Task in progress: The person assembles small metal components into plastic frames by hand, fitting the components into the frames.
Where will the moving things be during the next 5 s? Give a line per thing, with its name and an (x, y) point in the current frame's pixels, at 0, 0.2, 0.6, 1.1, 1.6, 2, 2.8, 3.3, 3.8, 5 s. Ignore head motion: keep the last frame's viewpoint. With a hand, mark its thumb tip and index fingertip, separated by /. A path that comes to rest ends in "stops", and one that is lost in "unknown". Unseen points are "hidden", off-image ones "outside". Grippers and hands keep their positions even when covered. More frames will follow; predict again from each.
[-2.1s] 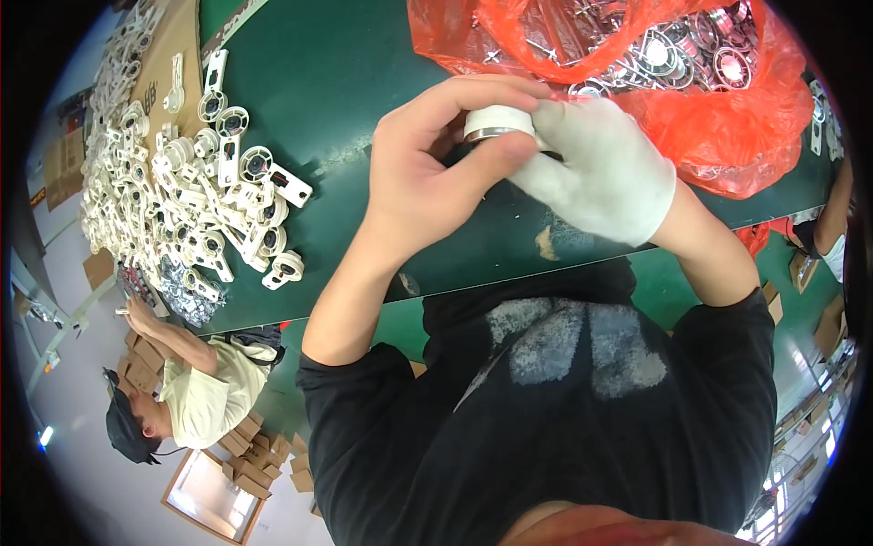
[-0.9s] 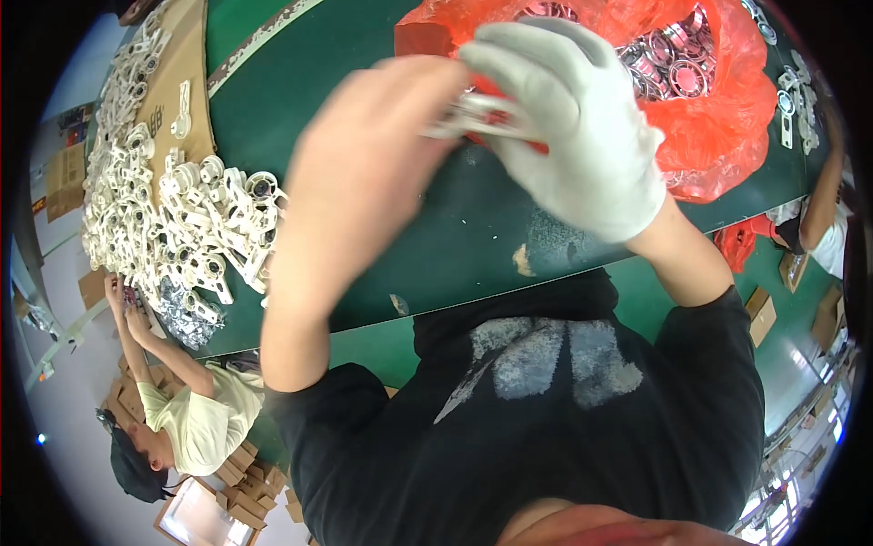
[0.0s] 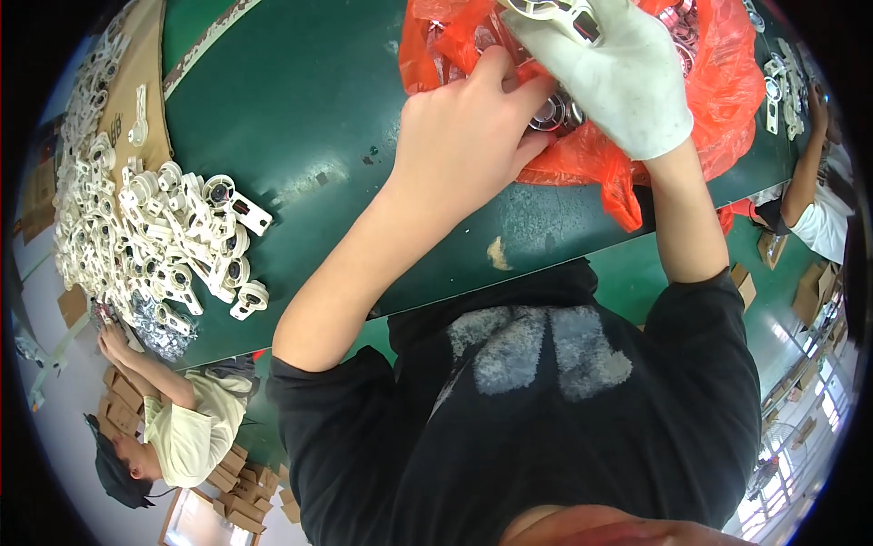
white plastic fan frame: (557, 11) (558, 8) (476, 63) (457, 97) (458, 122) (458, 135) (435, 157) (343, 79) hidden hidden
round chrome grille: (546, 112) (532, 118) (353, 115) (378, 124) (423, 121) (420, 134) (433, 174) (308, 78) hidden hidden
left hand: (537, 133)/(532, 92) (537, 133)/(522, 87) (400, 113)/(329, 106) (389, 147)/(363, 99) (442, 144)/(400, 86) (435, 160)/(400, 92) (450, 191)/(449, 129) (305, 49)/(313, 42) (244, 180)/(221, 158) (560, 46)/outside
right hand: (513, 19)/(522, 10) (510, 16)/(511, 2) (456, 92)/(451, 48) (466, 109)/(465, 82) (460, 129)/(445, 101) (460, 151)/(439, 111) (434, 187)/(442, 141) (443, 148)/(437, 105) (431, 155)/(433, 123) outside

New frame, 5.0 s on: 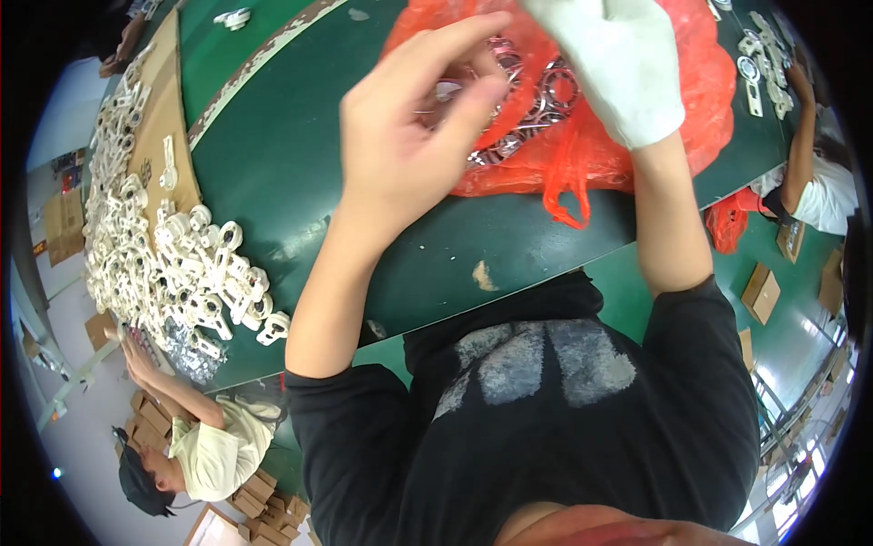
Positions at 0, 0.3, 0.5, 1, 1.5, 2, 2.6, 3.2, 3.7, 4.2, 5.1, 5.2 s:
white plastic fan frame: hidden (437, 136) (452, 170) (427, 122) (424, 124) (436, 175) (442, 187) (408, 192) hidden hidden hidden hidden
round chrome grille: (447, 93) (346, 165) (401, 177) (402, 225) (436, 208) (392, 183) (417, 202) (406, 206) hidden hidden hidden hidden
left hand: (497, 83)/(499, 32) (329, 134)/(332, 72) (389, 147)/(421, 104) (360, 167)/(343, 122) (439, 228)/(426, 186) (408, 201)/(384, 156) (426, 216)/(404, 182) (419, 217)/(413, 166) (161, 98)/(185, 82) (218, 210)/(176, 195) (532, 104)/(533, 45) (550, 104)/(568, 60)
right hand: outside (468, 150)/(458, 137) (459, 178)/(446, 164) (445, 145)/(436, 126) (441, 148)/(433, 139) (467, 176)/(439, 153) (419, 226)/(449, 214) (409, 223)/(428, 192) (435, 213)/(430, 182) (432, 216)/(426, 194) outside outside

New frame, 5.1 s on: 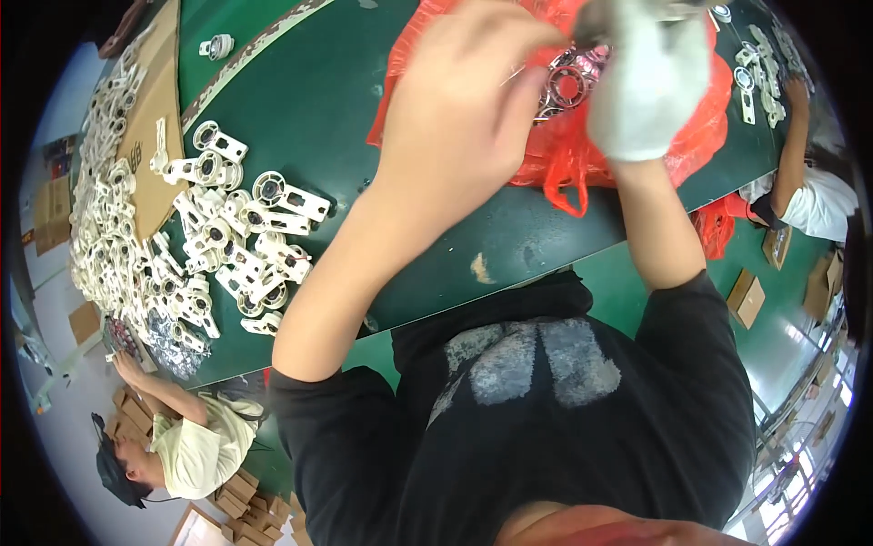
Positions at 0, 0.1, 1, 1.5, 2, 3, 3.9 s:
white plastic fan frame: (671, 8) (681, 12) (471, 149) (470, 153) (465, 159) (424, 177) hidden
round chrome grille: hidden hidden (431, 150) (425, 149) (424, 155) (422, 193) hidden
left hand: (544, 98)/(551, 41) (557, 102)/(577, 61) (450, 182)/(431, 109) (431, 183)/(426, 109) (441, 180)/(410, 110) (438, 201)/(428, 147) (224, 106)/(213, 103)
right hand: outside outside (449, 163)/(446, 134) (450, 170)/(441, 141) (455, 173)/(449, 143) (417, 207)/(422, 173) (409, 197)/(404, 153)

